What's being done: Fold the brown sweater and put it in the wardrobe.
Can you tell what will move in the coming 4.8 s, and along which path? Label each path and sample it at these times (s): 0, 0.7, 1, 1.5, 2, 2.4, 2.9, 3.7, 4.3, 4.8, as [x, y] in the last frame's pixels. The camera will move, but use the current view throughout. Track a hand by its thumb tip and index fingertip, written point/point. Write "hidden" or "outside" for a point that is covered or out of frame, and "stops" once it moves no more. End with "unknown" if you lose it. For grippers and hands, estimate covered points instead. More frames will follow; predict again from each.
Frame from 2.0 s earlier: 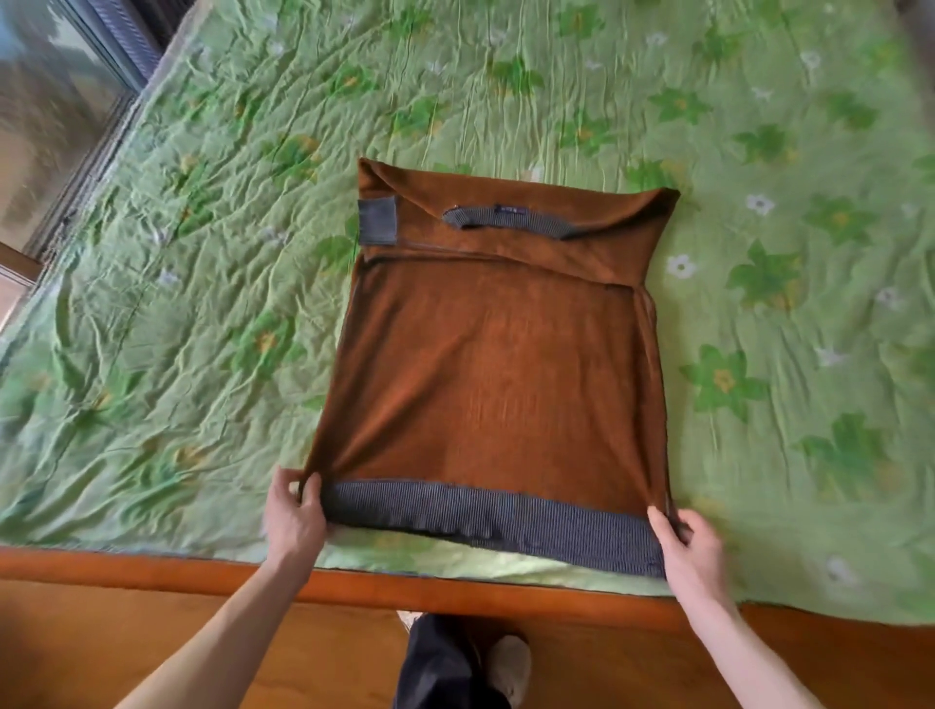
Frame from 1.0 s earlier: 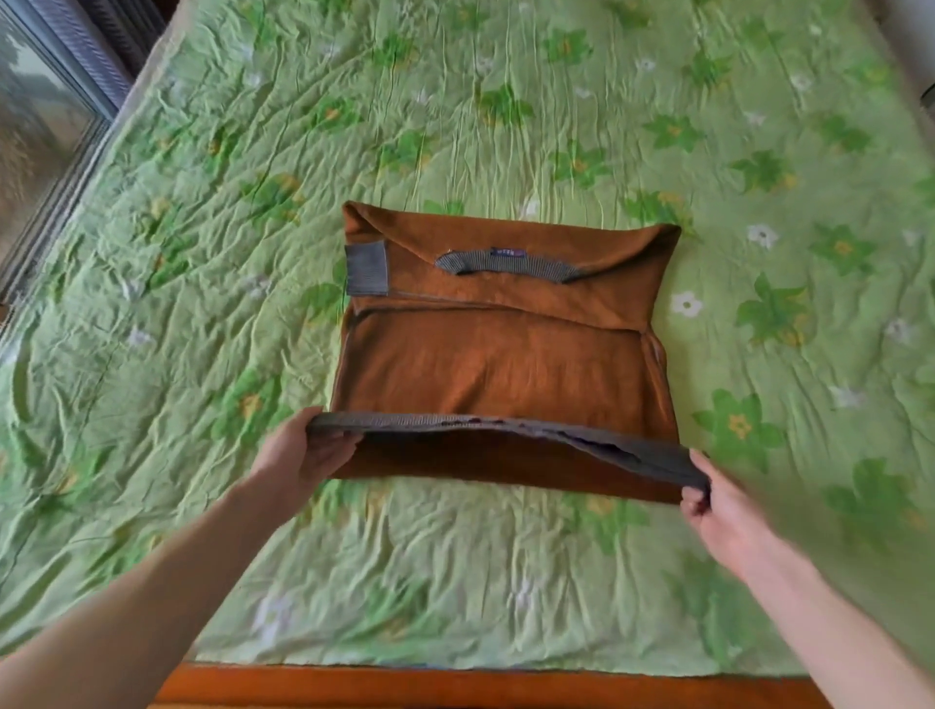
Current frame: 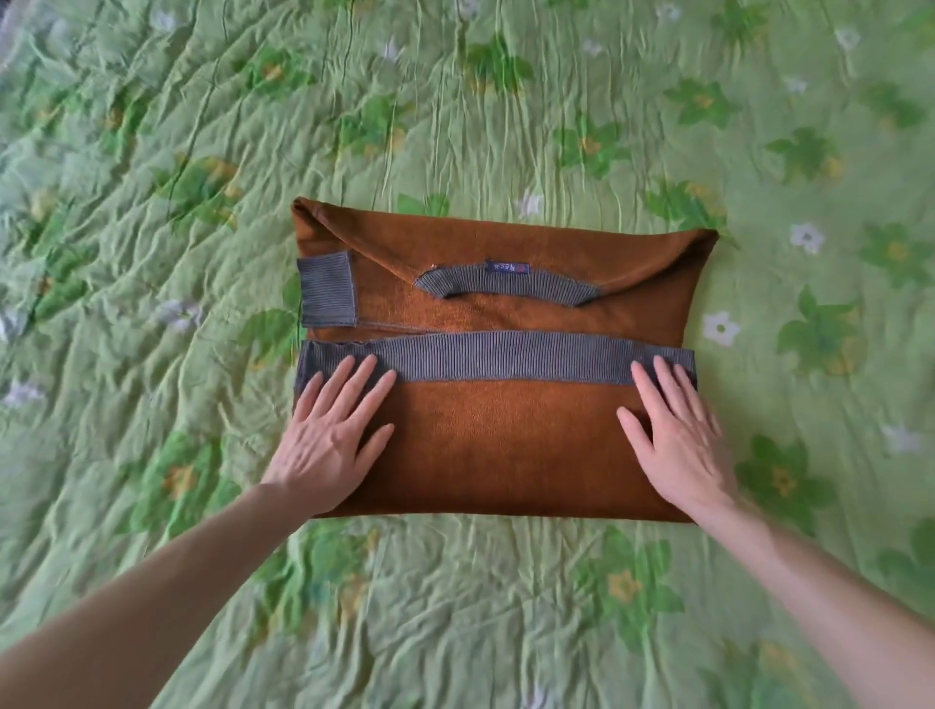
brown sweater: [497, 373] [501, 368] [511, 419] [528, 368] [522, 323] [516, 317] [507, 323] [515, 321] [489, 290] [406, 286]
left hand: [387, 426]/[387, 374] [295, 493]/[341, 425] [288, 556]/[331, 491] [277, 384]/[296, 389] [299, 241]/[290, 267] [330, 244]/[310, 236] [397, 295]/[369, 246] [477, 313]/[460, 255] [537, 262]/[551, 266] [371, 239]/[362, 228]
right hand: [626, 407]/[641, 362] [702, 491]/[663, 440] [770, 558]/[693, 498] [777, 415]/[781, 409] [720, 261]/[728, 285] [657, 257]/[675, 231] [625, 310]/[640, 266] [658, 304]/[721, 264] [612, 268]/[659, 199] [473, 286]/[467, 252]

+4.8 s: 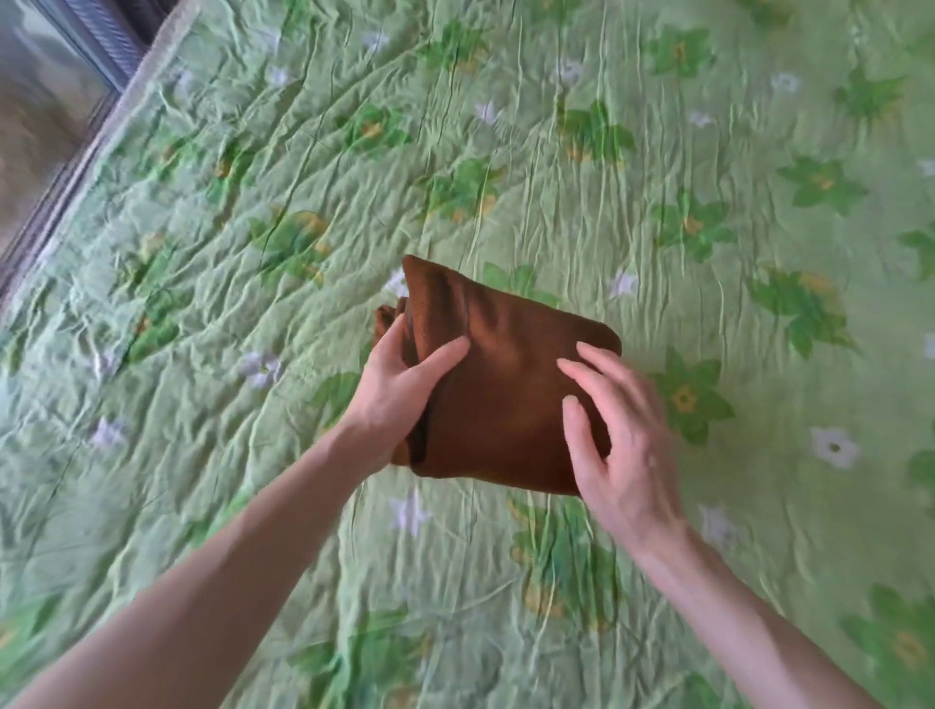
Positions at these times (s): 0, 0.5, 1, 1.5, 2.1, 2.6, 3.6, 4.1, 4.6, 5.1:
brown sweater: [500, 387] [477, 384] [484, 391] [488, 399] hidden hidden hidden hidden hidden hidden
left hand: [469, 336]/[459, 318] [452, 379]/[429, 323] [445, 350]/[388, 312] [439, 352]/[402, 356] unknown
right hand: [574, 398]/[569, 358] [488, 405]/[529, 352] [533, 396]/[609, 359] [531, 398]/[571, 383] unknown

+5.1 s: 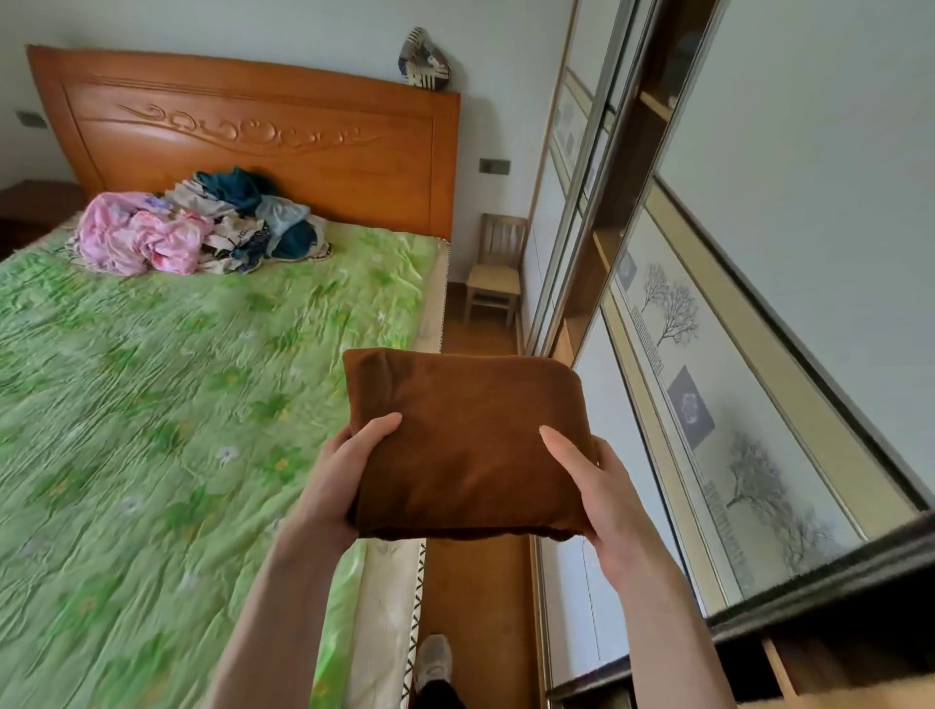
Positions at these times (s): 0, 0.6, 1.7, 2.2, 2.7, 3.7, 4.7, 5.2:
brown sweater: [467, 444] [473, 298] [554, 174] [585, 173] [610, 93] [778, 36] [775, 65] [780, 53]
left hand: [401, 416]/[401, 422] [428, 250]/[423, 262] [530, 121]/[530, 146] [569, 126]/[570, 143] [586, 36]/[590, 60] outside/[749, 6] outside/[783, 5] outside
right hand: [547, 430]/[561, 424] [515, 266]/[524, 287] [592, 115]/[603, 145] [586, 100]/[611, 142] [603, 34]/[614, 57] outside outside/[807, 5] outside

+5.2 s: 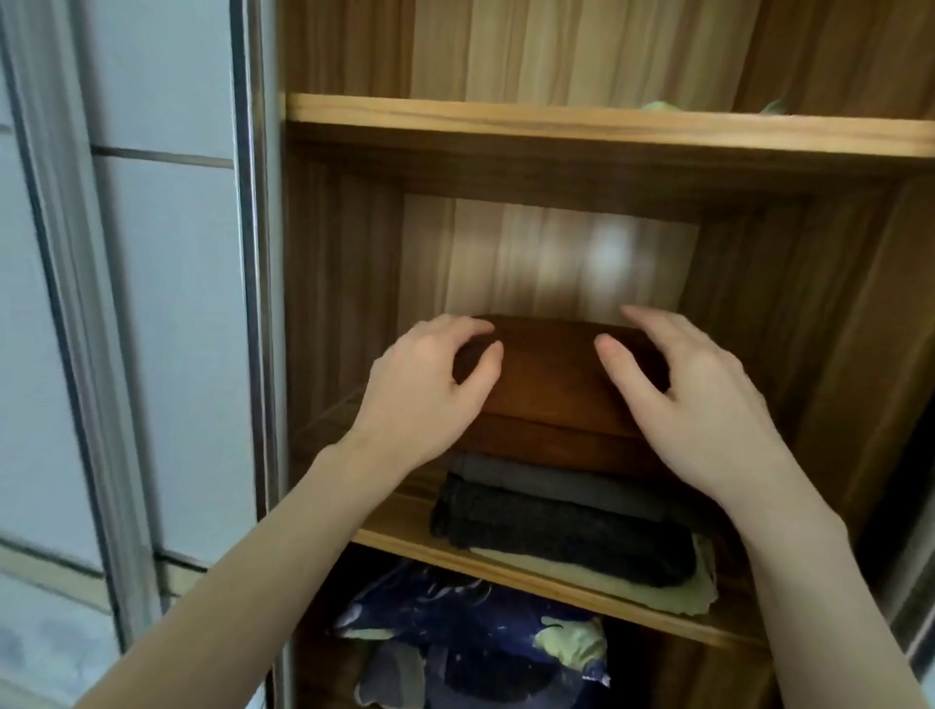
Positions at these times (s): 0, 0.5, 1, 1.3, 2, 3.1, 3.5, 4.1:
white sliding wardrobe door: [187, 387] [187, 387] [178, 350] [192, 371] [276, 395] [400, 430] [450, 443] [517, 478]
left hand: [498, 343]/[497, 327] [199, 396]/[180, 324] [205, 396]/[181, 332] [242, 408]/[213, 342] [335, 438]/[326, 370] [441, 469]/[421, 402] [499, 485]/[485, 417] [517, 497]/[497, 420]
right hand: [605, 339]/[620, 302] [313, 408]/[341, 312] [254, 379]/[239, 304] [281, 382]/[270, 311] [474, 432]/[465, 354] [546, 463]/[598, 398] [616, 475]/[679, 413] [626, 497]/[697, 422]

